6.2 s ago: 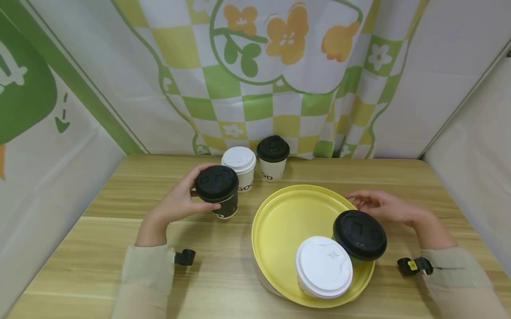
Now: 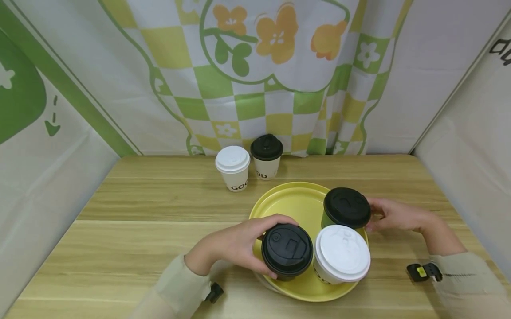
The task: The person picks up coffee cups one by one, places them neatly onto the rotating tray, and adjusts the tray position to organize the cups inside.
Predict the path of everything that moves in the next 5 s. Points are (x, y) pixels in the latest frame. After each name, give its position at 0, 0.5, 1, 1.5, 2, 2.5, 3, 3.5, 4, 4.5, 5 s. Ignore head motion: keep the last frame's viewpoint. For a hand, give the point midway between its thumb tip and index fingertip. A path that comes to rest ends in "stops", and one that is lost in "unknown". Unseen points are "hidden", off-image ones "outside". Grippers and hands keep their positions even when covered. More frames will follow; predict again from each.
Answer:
left hand: (280, 248) (273, 244) (254, 203) (227, 165) (217, 155) (220, 161) (223, 163) (226, 164) (225, 164) (222, 166) (224, 169)

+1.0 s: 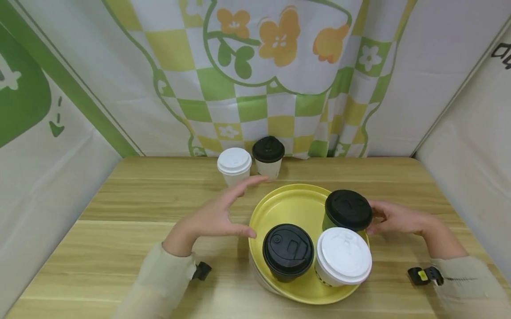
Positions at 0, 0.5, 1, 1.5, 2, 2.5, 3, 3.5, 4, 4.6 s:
left hand: (256, 204) (229, 167) (219, 156) (222, 162) (225, 164) (228, 165) (227, 166) (224, 167) (225, 171) (228, 174)

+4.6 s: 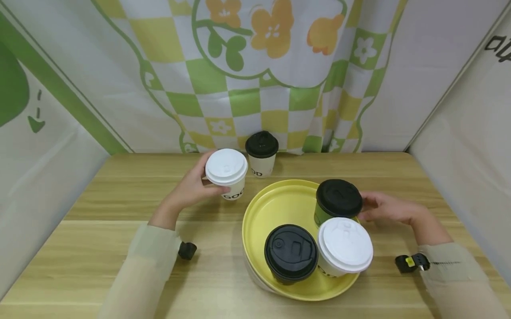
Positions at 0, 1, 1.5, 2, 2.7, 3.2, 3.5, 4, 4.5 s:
black cup with black lid: (291, 254) (292, 254) hidden hidden (302, 258) (302, 258) (303, 258) (307, 259) (310, 259)
white GOOD cup with white lid: (228, 173) (233, 176) (235, 176) (238, 179) (240, 180) stops
green cup with black lid: (337, 203) (337, 203) hidden hidden (331, 198) (331, 198) (331, 198) (328, 196) (324, 194)
wide cream cup with white lid: (344, 247) (344, 247) hidden hidden (348, 239) (348, 238) (349, 238) (349, 234) (349, 231)
left hand: (220, 171) (226, 173) (228, 174) (229, 177) (231, 178) stops
right hand: (341, 208) (350, 215) unknown

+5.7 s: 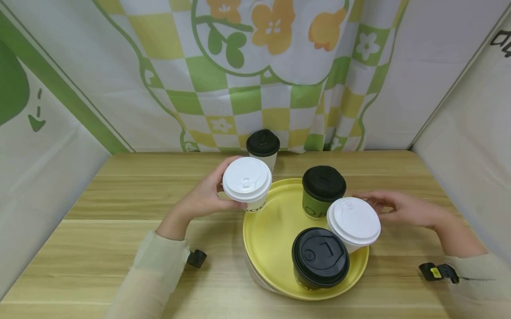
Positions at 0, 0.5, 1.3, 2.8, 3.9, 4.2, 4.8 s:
white GOOD cup with white lid: (248, 183) (250, 184) (253, 187) (274, 227) (276, 238) stops
left hand: (240, 182) (240, 183) (244, 185) (264, 221) (267, 234) (266, 234) (260, 229)
right hand: (352, 207) (358, 228) (351, 222) stops

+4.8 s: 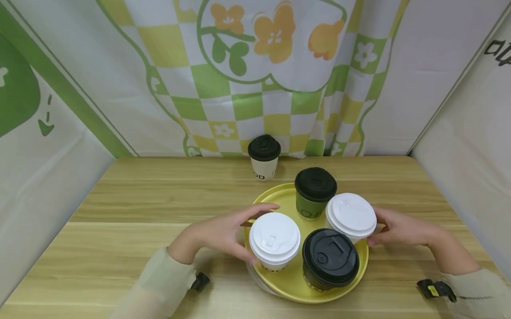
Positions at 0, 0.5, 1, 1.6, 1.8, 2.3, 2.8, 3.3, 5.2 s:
white cup with black lid: (264, 158) (264, 158) (264, 158) (264, 158) (264, 158) (263, 158) (263, 158) (264, 158) (241, 167)
left hand: (261, 231) (247, 190) (244, 161) (248, 153) (248, 151) (254, 152) (256, 153) (256, 152) (234, 163)

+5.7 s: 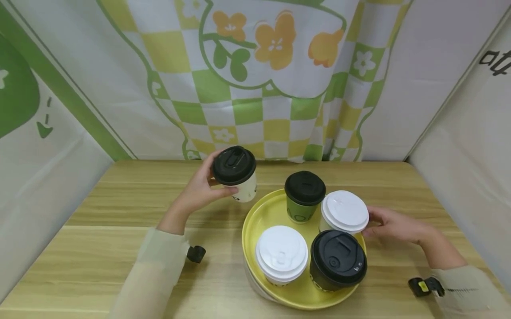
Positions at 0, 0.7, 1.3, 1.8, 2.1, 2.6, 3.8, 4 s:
black cup with black lid: (337, 261) (338, 260) (341, 258) (344, 254) (347, 250) (348, 247) (350, 241) (350, 239)
white GOOD cup with white lid: (282, 255) (282, 255) (286, 258) (291, 261) (296, 264) (302, 266) (308, 266) (310, 266)
green cup with black lid: (303, 196) (304, 195) (301, 195) (297, 196) (293, 197) (289, 198) (285, 199) (284, 199)
wide cream cup with white lid: (343, 216) (344, 215) (342, 212) (338, 209) (335, 207) (331, 206) (327, 203) (326, 202)
right hand: (347, 221) (357, 234) (352, 235) (348, 228) (346, 223) (345, 217) (355, 227) (352, 226)

